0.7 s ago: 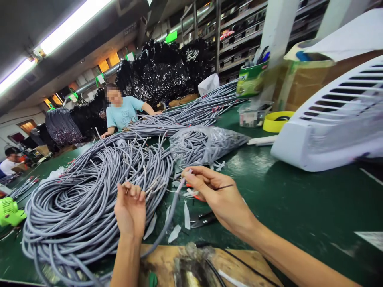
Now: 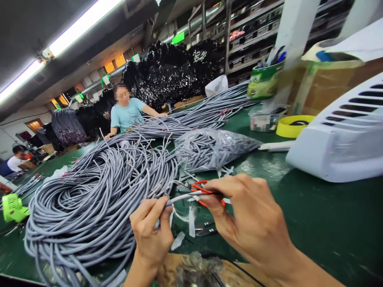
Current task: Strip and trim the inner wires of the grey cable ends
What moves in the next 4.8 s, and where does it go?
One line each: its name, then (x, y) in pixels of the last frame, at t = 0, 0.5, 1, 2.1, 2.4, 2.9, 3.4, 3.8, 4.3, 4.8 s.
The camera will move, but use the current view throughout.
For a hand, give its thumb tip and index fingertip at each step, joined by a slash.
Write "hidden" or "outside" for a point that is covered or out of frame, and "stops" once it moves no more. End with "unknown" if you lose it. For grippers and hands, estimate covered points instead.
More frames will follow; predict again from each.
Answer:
grey cable: (172, 201) (175, 203) (173, 203) (173, 208) (169, 203) (151, 198) (179, 199) (164, 200) (170, 202) (180, 211)
left hand: (165, 206)/(175, 197) (169, 207)/(179, 195) (169, 206)/(176, 199) (176, 211)/(169, 223) (174, 203)/(160, 208) (150, 192)/(155, 193) (174, 198)/(177, 213) (151, 187)/(154, 197) (166, 206)/(166, 182) (179, 210)/(187, 219)
right hand: (199, 195)/(200, 191) (200, 202)/(185, 207) (182, 191)/(188, 204) (211, 156)/(225, 169) (171, 207)/(168, 198) (164, 209)/(167, 216) (185, 179)/(184, 188) (181, 190)/(176, 197) (178, 188)/(173, 192) (174, 195)/(178, 202)

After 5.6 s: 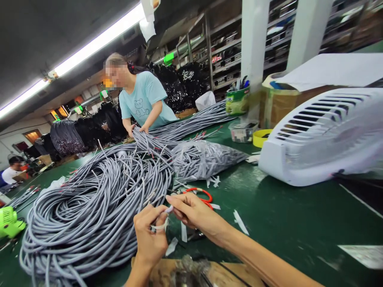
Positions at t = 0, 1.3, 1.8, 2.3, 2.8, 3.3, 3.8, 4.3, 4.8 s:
grey cable: (167, 211) (159, 205) (162, 207) (157, 207) (157, 205) (162, 205) (163, 204) (154, 203) (158, 203)
left hand: (166, 213)/(173, 210) (158, 205)/(165, 209) (160, 207)/(166, 208) (156, 204)/(165, 202) (157, 203)/(166, 205) (162, 207)/(172, 209) (163, 205)/(173, 206) (156, 200)/(168, 208) (158, 202)/(166, 195)
right hand: (163, 195)/(181, 217) (165, 200)/(176, 219) (166, 205)/(166, 219) (164, 208)/(170, 226) (167, 205)/(175, 223) (167, 205)/(172, 222) (166, 197)/(167, 210) (164, 208)/(164, 218) (165, 204)/(166, 215)

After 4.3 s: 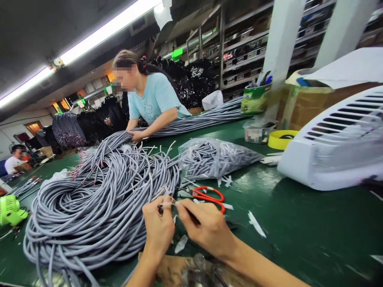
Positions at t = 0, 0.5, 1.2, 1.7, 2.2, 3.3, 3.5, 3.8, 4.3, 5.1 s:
grey cable: (165, 199) (169, 198) (192, 212) (186, 209) (184, 205) (165, 194) (168, 198) (172, 197) (168, 199) (174, 200)
black thread snips: hidden hidden (216, 229) (216, 229) (216, 229) (216, 229) (212, 225) (211, 194) (174, 210) (185, 194)
left hand: (167, 195)/(179, 204) (170, 197)/(178, 190) (194, 214)/(205, 208) (186, 210)/(196, 212) (181, 208)/(192, 203) (171, 193)/(167, 187) (174, 195)/(172, 193) (175, 195)/(180, 207) (173, 200)/(178, 207) (179, 195)/(181, 214)
right hand: (178, 203)/(176, 214) (179, 199)/(178, 212) (217, 156)/(211, 169) (190, 197)/(207, 209) (194, 194)/(194, 207) (196, 222)/(198, 228) (214, 224)/(203, 230) (209, 199)/(200, 200) (184, 207)/(173, 212) (186, 194)/(182, 198)

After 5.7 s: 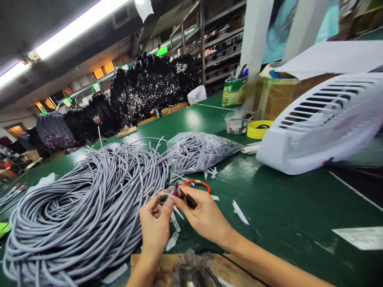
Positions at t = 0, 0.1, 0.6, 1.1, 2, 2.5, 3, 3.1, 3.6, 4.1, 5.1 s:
grey cable: (170, 198) (167, 199) (160, 207) (166, 209) (164, 206) (161, 206) (154, 204) (158, 206) (154, 199) (154, 200) (159, 202)
red-handled scissors: (193, 186) (193, 186) (193, 186) (193, 186) (193, 186) (193, 186) (189, 193) (189, 190) (189, 190) (190, 195) (187, 204)
black thread snips: (188, 199) (188, 198) (185, 201) (193, 189) (193, 190) (190, 191) (176, 215) stops
left hand: (173, 197)/(171, 192) (169, 196)/(170, 192) (161, 193)/(159, 200) (153, 189)/(158, 201) (167, 195)/(163, 194) (165, 195)/(159, 196) (158, 194)/(149, 195) (164, 195)/(154, 190) (155, 196)/(162, 207) (153, 196)/(160, 211) (164, 198)/(167, 213)
right hand: (169, 193)/(181, 208) (167, 195)/(173, 206) (166, 197)/(178, 212) (171, 192)/(173, 196) (175, 188)/(178, 199) (173, 189)/(174, 197) (189, 193)/(187, 197) (198, 193)/(191, 191) (174, 189)/(180, 188) (176, 199)/(181, 196) (178, 199)/(183, 206)

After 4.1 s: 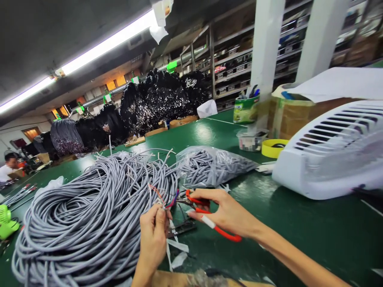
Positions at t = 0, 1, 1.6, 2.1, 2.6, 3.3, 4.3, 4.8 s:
red-handled scissors: (202, 209) (198, 219) (205, 222) (216, 223) (211, 219) (198, 208) stops
left hand: (164, 206)/(170, 223) (175, 209)/(177, 225) unknown
right hand: (187, 212)/(192, 210) (189, 212)/(194, 221) (202, 215)/(204, 218) (177, 233)/(172, 234) (206, 212)/(206, 215) (191, 189)/(185, 195) (184, 208)/(183, 219) (188, 214)/(185, 220)

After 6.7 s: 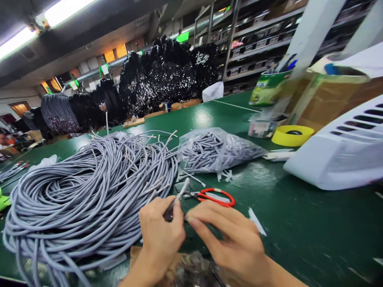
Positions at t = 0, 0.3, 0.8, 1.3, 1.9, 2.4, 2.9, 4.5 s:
grey cable: (177, 199) (174, 192) (182, 198) (176, 196) (182, 201) (178, 203) (182, 206) (175, 200)
left hand: (174, 200)/(181, 199) (174, 196)/(180, 193) (179, 201)/(187, 200) (176, 199)/(182, 195) (177, 203)/(183, 200) (173, 205)/(182, 201) (176, 207)/(186, 205) (170, 201)/(176, 197)
right hand: (196, 213)/(190, 221) (195, 194)/(191, 202) (194, 198)/(189, 209) (196, 193)/(191, 199) (194, 202)/(188, 208) (190, 205)/(183, 212) (195, 203)/(186, 211) (192, 199)/(186, 202)

